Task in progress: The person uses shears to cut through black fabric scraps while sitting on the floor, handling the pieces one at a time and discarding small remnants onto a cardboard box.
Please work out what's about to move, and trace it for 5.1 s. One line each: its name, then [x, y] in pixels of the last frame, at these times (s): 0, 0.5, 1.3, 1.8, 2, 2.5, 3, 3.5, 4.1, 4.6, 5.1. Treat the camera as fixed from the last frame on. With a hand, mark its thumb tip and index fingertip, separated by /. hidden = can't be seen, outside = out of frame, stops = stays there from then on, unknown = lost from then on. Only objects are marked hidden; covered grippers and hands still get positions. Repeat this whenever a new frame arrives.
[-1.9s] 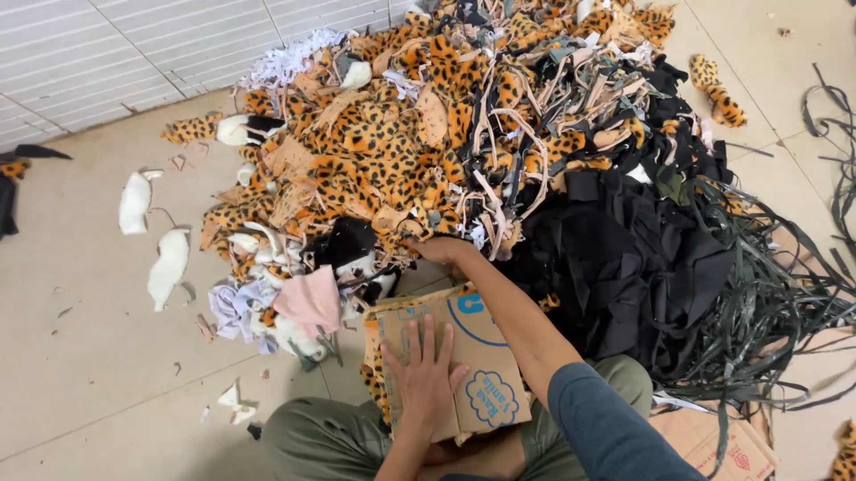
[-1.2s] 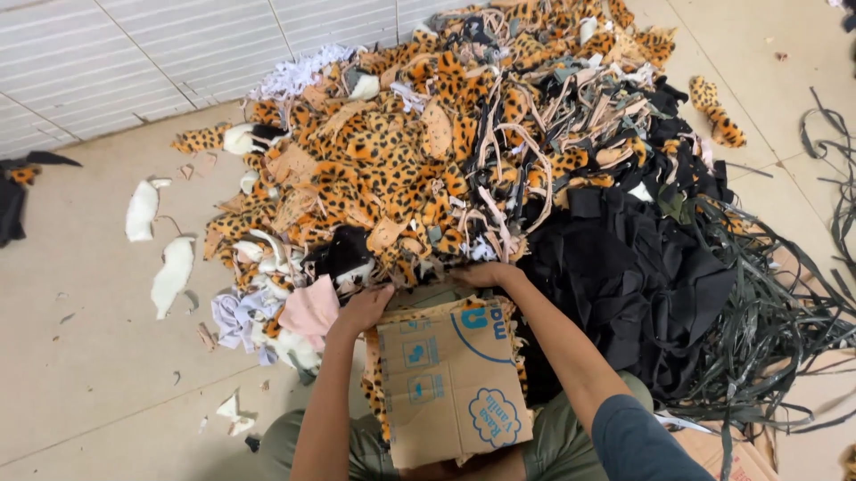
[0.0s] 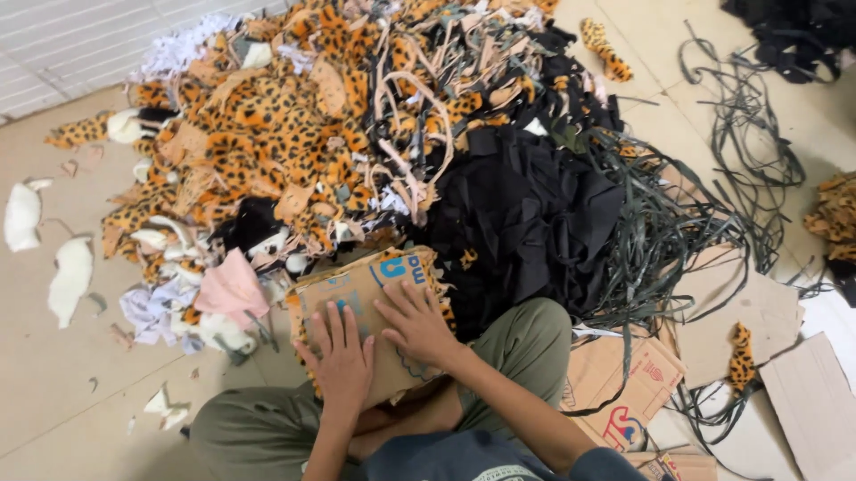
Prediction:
black-handled scissors: hidden hidden hidden [571, 294] [541, 293] [505, 252] [480, 247] [477, 244] [473, 241] [515, 235] [541, 229]
heap of black fabric scraps: [524, 220] [524, 220] [524, 220] [524, 220] [524, 220] [503, 202] [484, 205] [472, 199] [477, 196] [494, 198] [494, 198]
left hand: [372, 338]/[346, 308] [445, 230]/[444, 224] [541, 277]/[524, 246] [557, 282]/[553, 276] [547, 248]/[552, 257] [506, 240]/[506, 230] [481, 234]/[484, 228] [479, 230]/[482, 225] [472, 231]/[476, 225] [523, 233]/[520, 228] [551, 217]/[542, 216]
right hand: [384, 332]/[380, 301] [495, 191]/[504, 188] [571, 307]/[576, 293] [570, 313]/[574, 283] [554, 304]/[538, 266] [518, 225]/[548, 199] [527, 254]/[551, 227] [506, 240]/[523, 234] [519, 265]/[532, 247] [521, 262]/[522, 247] [528, 258]/[539, 239]

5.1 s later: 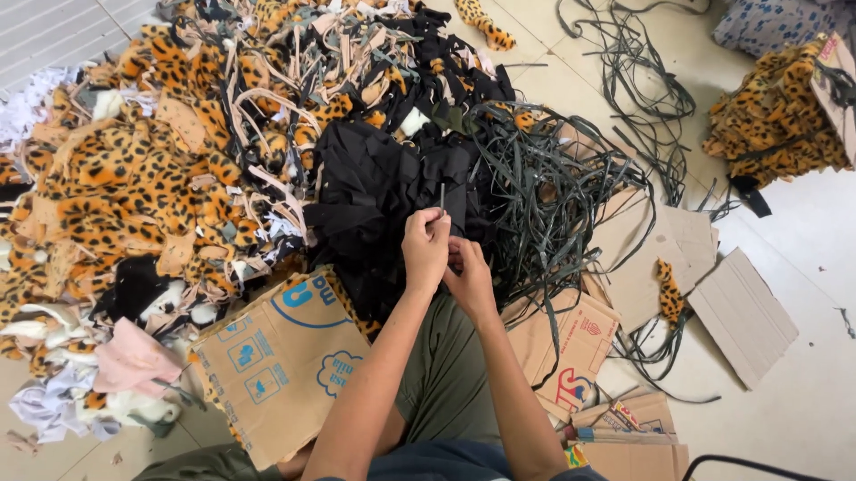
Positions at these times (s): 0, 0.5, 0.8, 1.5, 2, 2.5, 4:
black-handled scissors: [444, 230] [435, 240] [412, 270] [345, 314] [273, 334] [235, 362] [272, 357]
squarish black fabric piece: hidden hidden [365, 221] [280, 285] [252, 328] [236, 367] [193, 391]
narrow black fabric strip: hidden hidden hidden [285, 329] [261, 388] [254, 406] [240, 422]
left hand: [448, 217]/[442, 216] [417, 206]/[423, 201] [370, 221]/[377, 196] [296, 281]/[301, 241] [270, 328]/[278, 286] [268, 357]/[269, 322] [213, 357]/[214, 350]
right hand: [439, 262]/[444, 240] [434, 272]/[434, 247] [420, 296]/[409, 277] [372, 333]/[357, 313] [309, 350]/[295, 329] [270, 368]/[269, 359] [234, 358]/[229, 335]

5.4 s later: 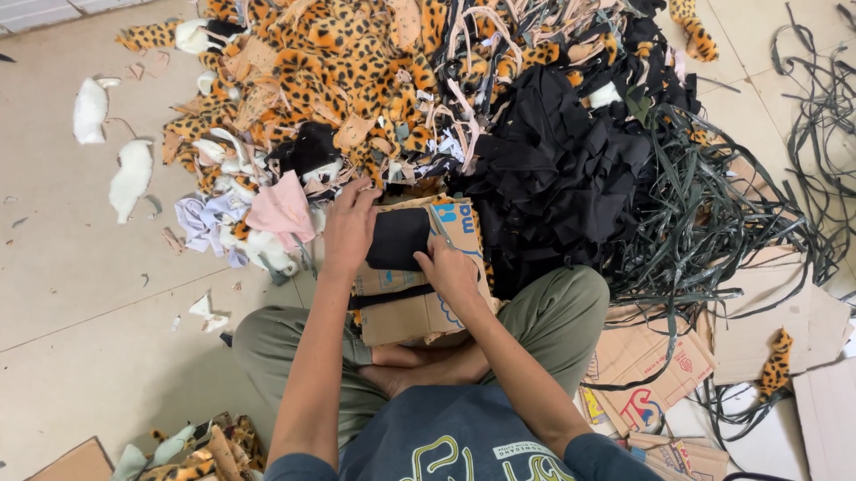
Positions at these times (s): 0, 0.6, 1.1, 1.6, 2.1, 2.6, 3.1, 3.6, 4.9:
narrow black fabric strip: [391, 295] [391, 295] [356, 279] [400, 175] [425, 184] hidden hidden hidden hidden
small black fabric scrap: hidden hidden hidden hidden hidden hidden [527, 217] [496, 215] [424, 171]
left hand: [374, 207]/[377, 194] [365, 221]/[355, 217] [373, 219]/[383, 232] [368, 177]/[368, 169] [376, 175]/[379, 163] [483, 198]/[489, 189] [485, 193]/[487, 179] [489, 232]/[478, 208] [410, 165]/[434, 148]
right hand: [418, 256]/[434, 259] [413, 285]/[410, 263] [382, 263]/[386, 255] [432, 176]/[431, 173] [486, 199]/[483, 182] [521, 200]/[515, 182] [535, 216]/[538, 207] [521, 216]/[518, 211] [524, 190]/[515, 175]

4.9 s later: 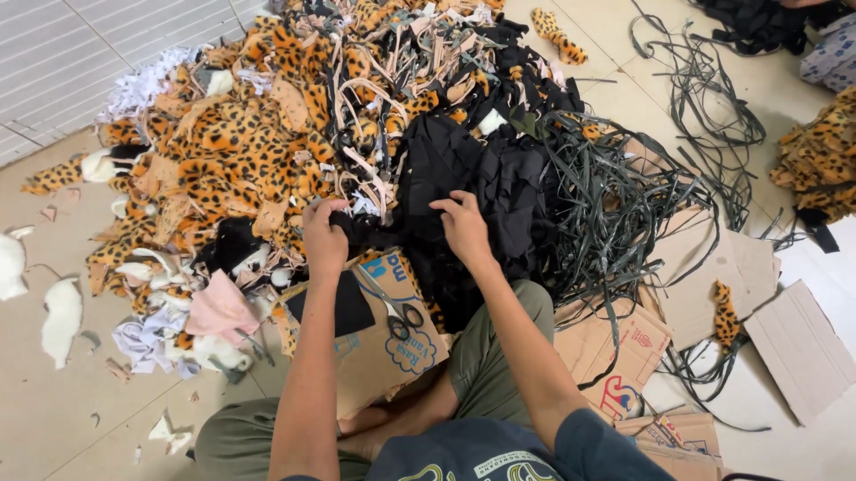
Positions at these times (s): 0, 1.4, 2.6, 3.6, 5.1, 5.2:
pointed black fabric piece: hidden [511, 222] [446, 190] [343, 281] [322, 311] [313, 313]
left hand: [330, 225]/[347, 204] [478, 255]/[461, 234] [427, 236]/[414, 221] [323, 251]/[367, 240] [315, 307]/[308, 294] [297, 302]/[308, 324]
right hand: [446, 216]/[433, 206] [516, 210]/[520, 203] [471, 181]/[478, 153] [367, 307]/[352, 276] [408, 315]/[408, 291] [408, 320]/[407, 293]

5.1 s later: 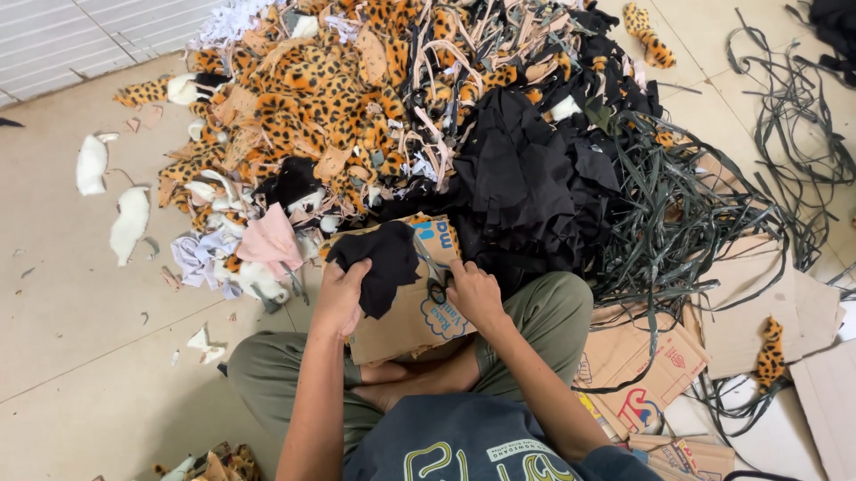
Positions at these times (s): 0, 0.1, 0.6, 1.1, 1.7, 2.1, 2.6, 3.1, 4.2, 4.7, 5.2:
black-handled scissors: [433, 270] [434, 269] [431, 266] [484, 261] [440, 289] [423, 260] [415, 217] [405, 195] [444, 173] [463, 241] [490, 261]
pointed black fabric piece: [379, 263] [370, 263] [382, 268] [384, 257] [380, 255] [391, 247] [383, 209] [378, 194] [381, 197] [388, 213] [375, 213]
left hand: [374, 257]/[367, 245] [358, 250]/[364, 273] [394, 248]/[378, 256] [371, 233]/[391, 221] [367, 234]/[381, 220] [410, 246]/[404, 210] [401, 214]/[396, 206] [387, 203]/[376, 211] [325, 154]/[366, 143] [389, 212]/[384, 165] [355, 189]/[355, 155]
right hand: [450, 290]/[456, 266] [449, 294]/[455, 268] [435, 289]/[446, 264] [474, 294]/[468, 270] [453, 312]/[424, 296] [430, 291]/[411, 270] [430, 227]/[408, 225] [424, 198]/[399, 210] [415, 199]/[428, 179] [468, 273]/[463, 248] [497, 297]/[507, 273]

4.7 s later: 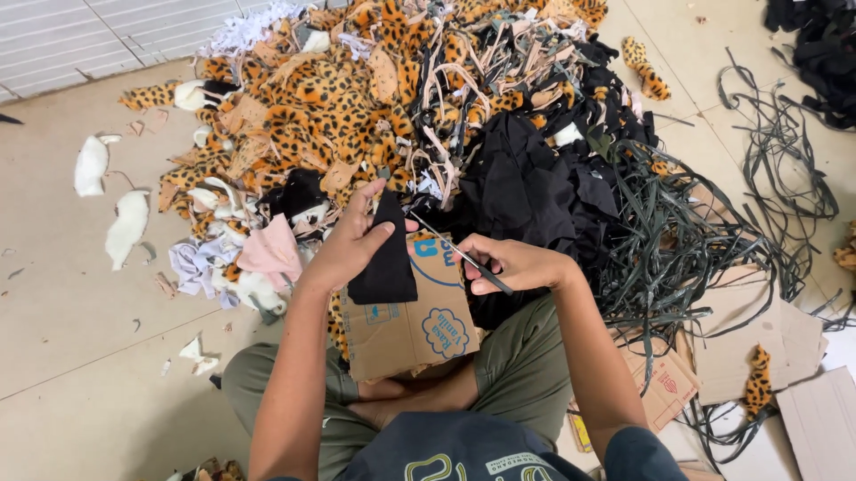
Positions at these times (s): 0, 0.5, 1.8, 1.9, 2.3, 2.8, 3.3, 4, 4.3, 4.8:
black-handled scissors: [465, 257] [487, 278] [518, 201] stops
pointed black fabric piece: [389, 227] [376, 226] [423, 229] [423, 234] [402, 274] [419, 300] [428, 284] [437, 280] stops
left hand: [391, 226]/[387, 180] [358, 202]/[359, 169] [392, 197]/[398, 173] [382, 203]/[374, 179] [358, 239]/[402, 242] [408, 301]/[427, 278] [405, 246]/[408, 241] [430, 241]/[426, 220] [422, 302]/[420, 271] [411, 282]/[406, 276]
right hand: [468, 289]/[462, 263] [492, 313]/[502, 290] [425, 229]/[417, 212] [425, 220]/[421, 206] [416, 339]/[391, 335] [424, 287]/[429, 274] [458, 323]/[461, 324] [464, 341]/[475, 308] [463, 335]/[453, 310] [475, 326]/[464, 319]

